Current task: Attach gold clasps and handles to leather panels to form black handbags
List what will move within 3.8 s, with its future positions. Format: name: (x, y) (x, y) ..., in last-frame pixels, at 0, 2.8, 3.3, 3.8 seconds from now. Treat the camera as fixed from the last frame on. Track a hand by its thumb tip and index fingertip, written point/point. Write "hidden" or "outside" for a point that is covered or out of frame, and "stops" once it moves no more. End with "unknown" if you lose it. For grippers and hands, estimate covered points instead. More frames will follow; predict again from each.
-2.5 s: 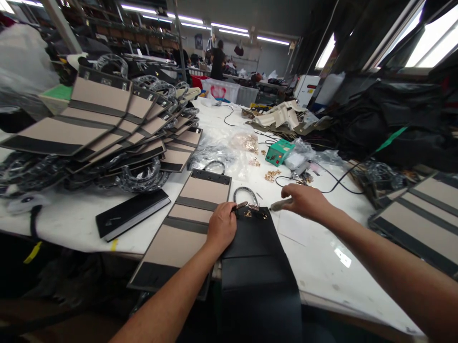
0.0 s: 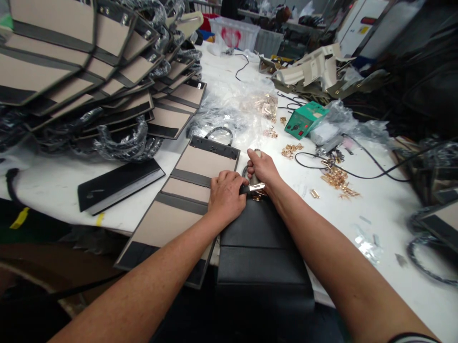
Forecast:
black and beige handbag panel with handles and gold clasps: (260, 251) (259, 253) (269, 266) outside
gray screwdriver: (255, 171) (254, 170) (295, 196) outside
left hand: (243, 191)/(249, 186) (240, 191)/(246, 187) (252, 181)/(260, 175) (351, 294)/(333, 255)
right hand: (246, 147)/(252, 158) (246, 146)/(250, 155) (277, 205)/(287, 179) (442, 261)/(382, 218)

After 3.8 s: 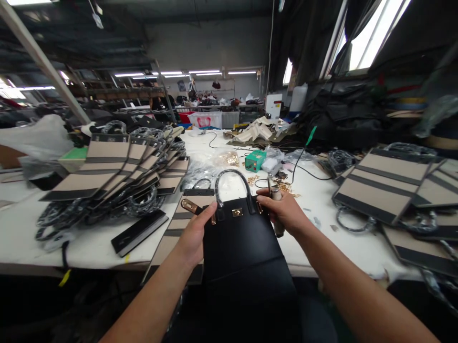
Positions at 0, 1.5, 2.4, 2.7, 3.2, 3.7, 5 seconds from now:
black and beige handbag panel with handles and gold clasps: (243, 265) (241, 284) (226, 296) (216, 273) outside outside (283, 282)
gray screwdriver: (276, 208) (288, 236) (289, 250) (310, 259) (338, 332) (323, 303) (269, 231)
left hand: (222, 205)/(231, 206) (215, 223)/(219, 217) (201, 215)/(204, 205) (185, 204)/(187, 189) unknown
right hand: (258, 197)/(257, 194) (267, 207)/(266, 198) (273, 212)/(273, 200) (283, 229)/(290, 205) outside/(256, 283) outside/(271, 266) (262, 242)/(266, 241)

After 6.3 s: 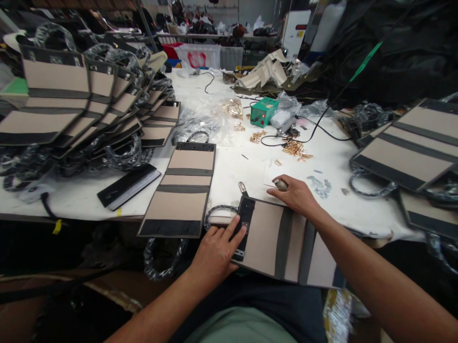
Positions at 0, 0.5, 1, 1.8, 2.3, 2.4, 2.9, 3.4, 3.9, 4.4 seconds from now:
black and beige handbag panel with handles and gold clasps: (286, 243) (289, 244) (284, 244) (288, 238) (288, 241) (286, 241) (283, 245) (282, 252) (289, 250) (289, 246)
gray screwdriver: (280, 185) (288, 192) (282, 188) (245, 218) (239, 209) (228, 207) (234, 212) (250, 222) (261, 205) (259, 213)
left hand: (234, 264)/(245, 231) (239, 259)/(245, 230) (240, 260)/(245, 229) (242, 255)/(243, 227) (242, 256)/(243, 229) (243, 256)/(243, 230) (244, 255)/(242, 229) (242, 254)/(242, 229) (241, 260)/(242, 228) (247, 231)/(248, 205)
right hand: (270, 192)/(273, 186) (293, 197)/(293, 187) (289, 171)/(287, 182) (238, 211)/(247, 229) (224, 201)/(235, 220) (211, 204)/(225, 220) (222, 208)/(235, 223) (238, 215)/(248, 232) (254, 208)/(254, 205) (256, 209)/(255, 209)

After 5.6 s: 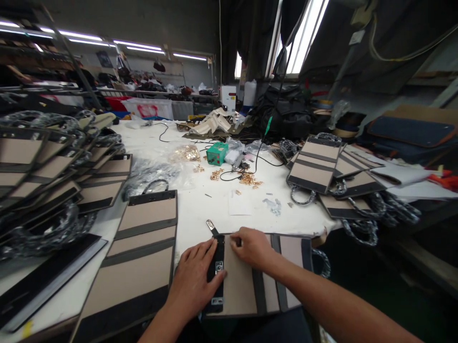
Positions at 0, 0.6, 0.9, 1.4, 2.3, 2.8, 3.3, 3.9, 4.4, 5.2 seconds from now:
gray screwdriver: (239, 243) (275, 210) (274, 210) (255, 243) (227, 232) (235, 240) (234, 244) (233, 244) (231, 241) (248, 236)
small metal backing plate: hidden hidden (263, 201) (223, 237) (219, 242) (221, 245) (222, 245) (222, 244) stops
left hand: (221, 269)/(218, 241) (220, 278)/(218, 242) (221, 280)/(218, 243) (223, 282)/(217, 244) (220, 259)/(220, 242) (218, 246)/(220, 243) (218, 247)/(221, 243) (218, 245)/(220, 243) stops
right hand: (235, 239)/(232, 234) (267, 202)/(266, 203) (267, 203)/(267, 204) (229, 236)/(227, 237) (222, 243)/(221, 243) (226, 245)/(225, 245) (227, 247)/(224, 247) (225, 246)/(222, 246) (226, 246)/(223, 242) (244, 218)/(245, 226)

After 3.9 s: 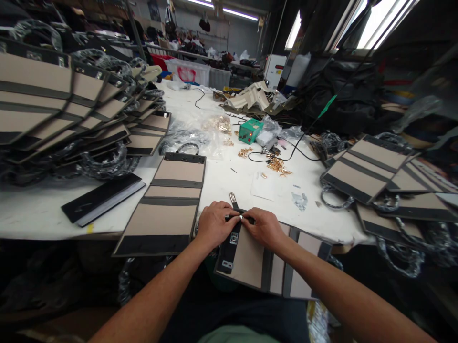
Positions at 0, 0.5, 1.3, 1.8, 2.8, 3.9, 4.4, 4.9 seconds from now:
gray screwdriver: (252, 220) (250, 217) (274, 218) (258, 212) (258, 208) (251, 202) (236, 194) (243, 198)
right hand: (244, 220)/(241, 219) (245, 220)/(242, 215) (274, 200)/(272, 207) (274, 191)/(271, 205) (253, 196)/(254, 211) (248, 188)/(252, 202) (225, 189)/(232, 202) (232, 193)/(237, 205)

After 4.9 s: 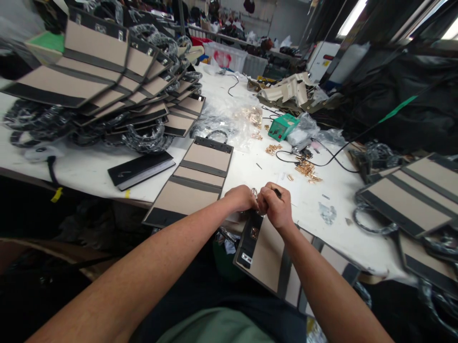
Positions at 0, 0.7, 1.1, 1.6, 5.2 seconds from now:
black and beige handbag panel with handles and gold clasps: (290, 261) (290, 262) (291, 262) (311, 276) hidden
gray screwdriver: (272, 196) (280, 203) (279, 205) hidden hidden
left hand: (259, 210)/(251, 208) (258, 208)/(252, 209) (256, 210)/(252, 209) (270, 215)/(257, 213) unknown
right hand: (261, 189)/(264, 203) (282, 190)/(283, 204) (266, 199)/(269, 214) unknown

